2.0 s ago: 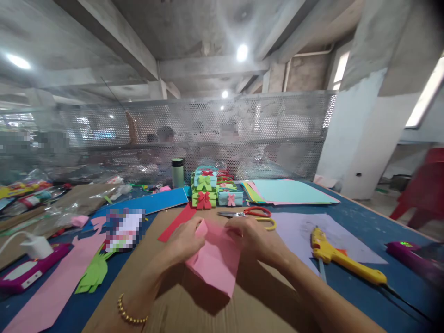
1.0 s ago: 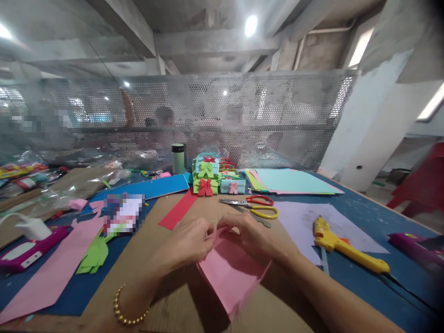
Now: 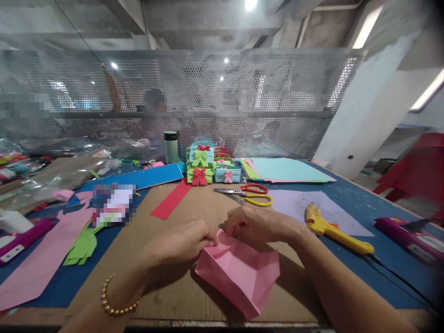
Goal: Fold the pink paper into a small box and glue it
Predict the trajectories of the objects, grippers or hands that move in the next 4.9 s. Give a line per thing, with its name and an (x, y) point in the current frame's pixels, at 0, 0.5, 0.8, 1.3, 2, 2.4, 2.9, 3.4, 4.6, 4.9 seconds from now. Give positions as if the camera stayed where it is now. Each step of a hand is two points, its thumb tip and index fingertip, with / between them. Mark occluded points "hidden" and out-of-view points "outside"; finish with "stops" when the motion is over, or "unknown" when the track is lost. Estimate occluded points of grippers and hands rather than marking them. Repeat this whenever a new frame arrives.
creased pink paper box: (238, 273) (240, 275) (241, 273) (240, 274) (243, 272) (243, 272) (244, 274) (240, 271) (237, 264) (236, 266)
left hand: (212, 246)/(213, 257) (217, 248)/(216, 257) (213, 251)/(219, 256) (218, 247)/(217, 258) (218, 242)/(214, 241) (219, 244)/(214, 241) (217, 243)/(213, 239) (219, 235)/(214, 240) (215, 227)/(217, 228) (215, 227)/(216, 227)
right hand: (239, 233)/(232, 243) (240, 222)/(230, 232) (248, 211)/(227, 219) (230, 218)/(222, 220) (228, 231)/(219, 232) (229, 233)/(221, 233) (229, 238)/(222, 233) (227, 231)/(225, 235) (222, 221)/(218, 224) (223, 222)/(218, 226)

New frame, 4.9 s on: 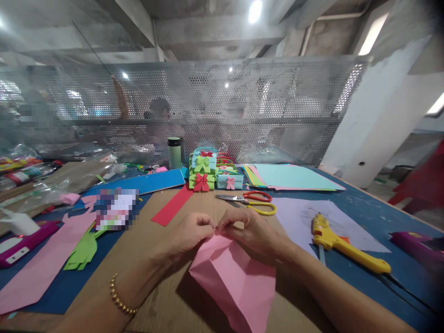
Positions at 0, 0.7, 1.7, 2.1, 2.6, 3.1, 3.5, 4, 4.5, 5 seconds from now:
creased pink paper box: (236, 279) (236, 278) (235, 283) (236, 284) (235, 285) (240, 288) (241, 288) (239, 291) (241, 285) (247, 288)
left hand: (215, 236)/(216, 237) (217, 231)/(214, 238) (213, 237)/(214, 243) (213, 237)/(212, 243) (214, 238)/(211, 242) (215, 240)/(210, 245) (216, 239)/(207, 246) (214, 246)/(214, 249) (216, 243)/(213, 246) (220, 239)/(214, 246)
right hand: (223, 231)/(218, 235) (226, 224)/(222, 230) (226, 226)/(234, 238) (230, 238)/(230, 243) (228, 231)/(234, 241) (230, 239)/(232, 247) (230, 241)/(233, 248) (228, 239)/(235, 247) (225, 228)/(238, 240) (225, 237)/(232, 247)

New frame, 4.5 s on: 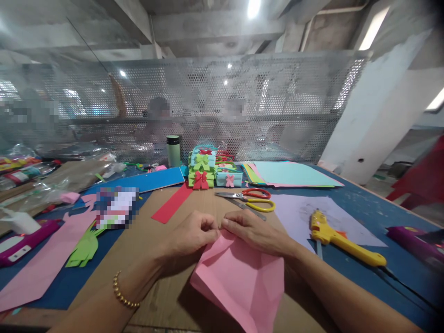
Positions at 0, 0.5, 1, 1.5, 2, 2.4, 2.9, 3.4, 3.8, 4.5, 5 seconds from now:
right hand: (223, 224)/(237, 236) (224, 233)/(231, 242) (224, 231)/(231, 239) (227, 234)/(234, 241) (225, 220)/(237, 232) (224, 229)/(227, 235) (226, 229)/(236, 237) (224, 228)/(239, 238) (226, 231)/(236, 239) (224, 230)/(236, 238) (226, 232)/(232, 237)

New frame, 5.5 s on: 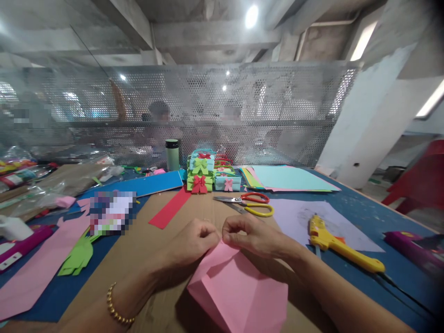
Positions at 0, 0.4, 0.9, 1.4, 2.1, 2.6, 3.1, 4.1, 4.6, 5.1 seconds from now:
creased pink paper box: (237, 288) (240, 289) (239, 288) (242, 291) (237, 290) (234, 290) (239, 289) (237, 288) (235, 295) (221, 226)
left hand: (218, 239)/(206, 247) (221, 238)/(206, 246) (221, 238)/(207, 247) (222, 244)/(214, 252) (218, 244)/(211, 251) (216, 243)/(212, 249) (221, 233)/(209, 244) (213, 244)/(214, 248) (222, 248)/(215, 253) (205, 202)/(203, 210)
right hand: (229, 241)/(231, 245) (226, 241)/(229, 246) (227, 238)/(233, 245) (230, 241)/(231, 246) (230, 240)/(232, 247) (230, 242)/(229, 246) (233, 240)/(232, 244) (233, 241)/(231, 246) (230, 244)/(228, 250) (243, 198)/(235, 202)

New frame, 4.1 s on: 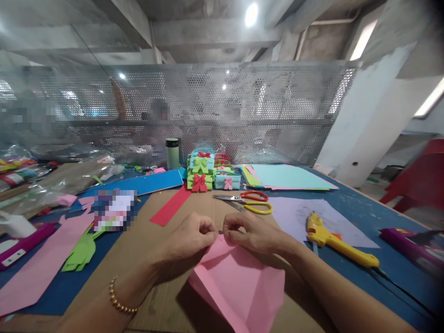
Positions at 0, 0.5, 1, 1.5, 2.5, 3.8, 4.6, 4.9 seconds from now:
creased pink paper box: (237, 282) (235, 288) (222, 223) (224, 237) (221, 263) (218, 268) (218, 271) (219, 271)
left hand: (213, 240)/(214, 244) (222, 244)/(215, 249) (205, 200)/(204, 207) (214, 210)/(210, 214) (219, 220)/(212, 233) (213, 227)/(214, 233) (212, 230)/(214, 233) (214, 228)/(210, 234)
right hand: (233, 238)/(231, 242) (230, 240)/(228, 246) (243, 196)/(235, 200) (229, 211)/(230, 213) (222, 221)/(225, 226) (223, 227)/(222, 228) (227, 230)/(217, 231) (226, 231)/(217, 234)

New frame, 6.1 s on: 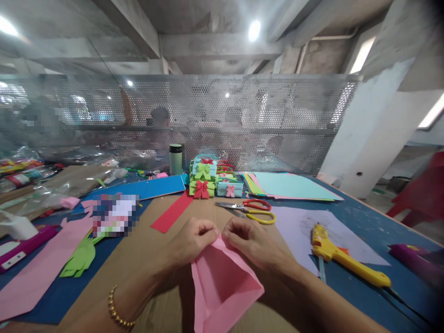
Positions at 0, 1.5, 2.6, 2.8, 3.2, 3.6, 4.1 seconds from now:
creased pink paper box: (223, 283) (221, 286) (219, 288) (220, 288) (222, 285) (221, 290) (221, 293)
left hand: (219, 233)/(206, 244) (219, 235)/(211, 245) (221, 242)/(216, 247) (220, 242)/(216, 245) (215, 237)/(212, 242) (216, 239)/(213, 246) (215, 242)/(214, 247)
right hand: (225, 235)/(229, 242) (229, 240)/(230, 244) (225, 235)/(231, 248) (225, 235)/(229, 245) (227, 237)/(230, 245) (229, 240)/(230, 246) (232, 245)/(230, 249)

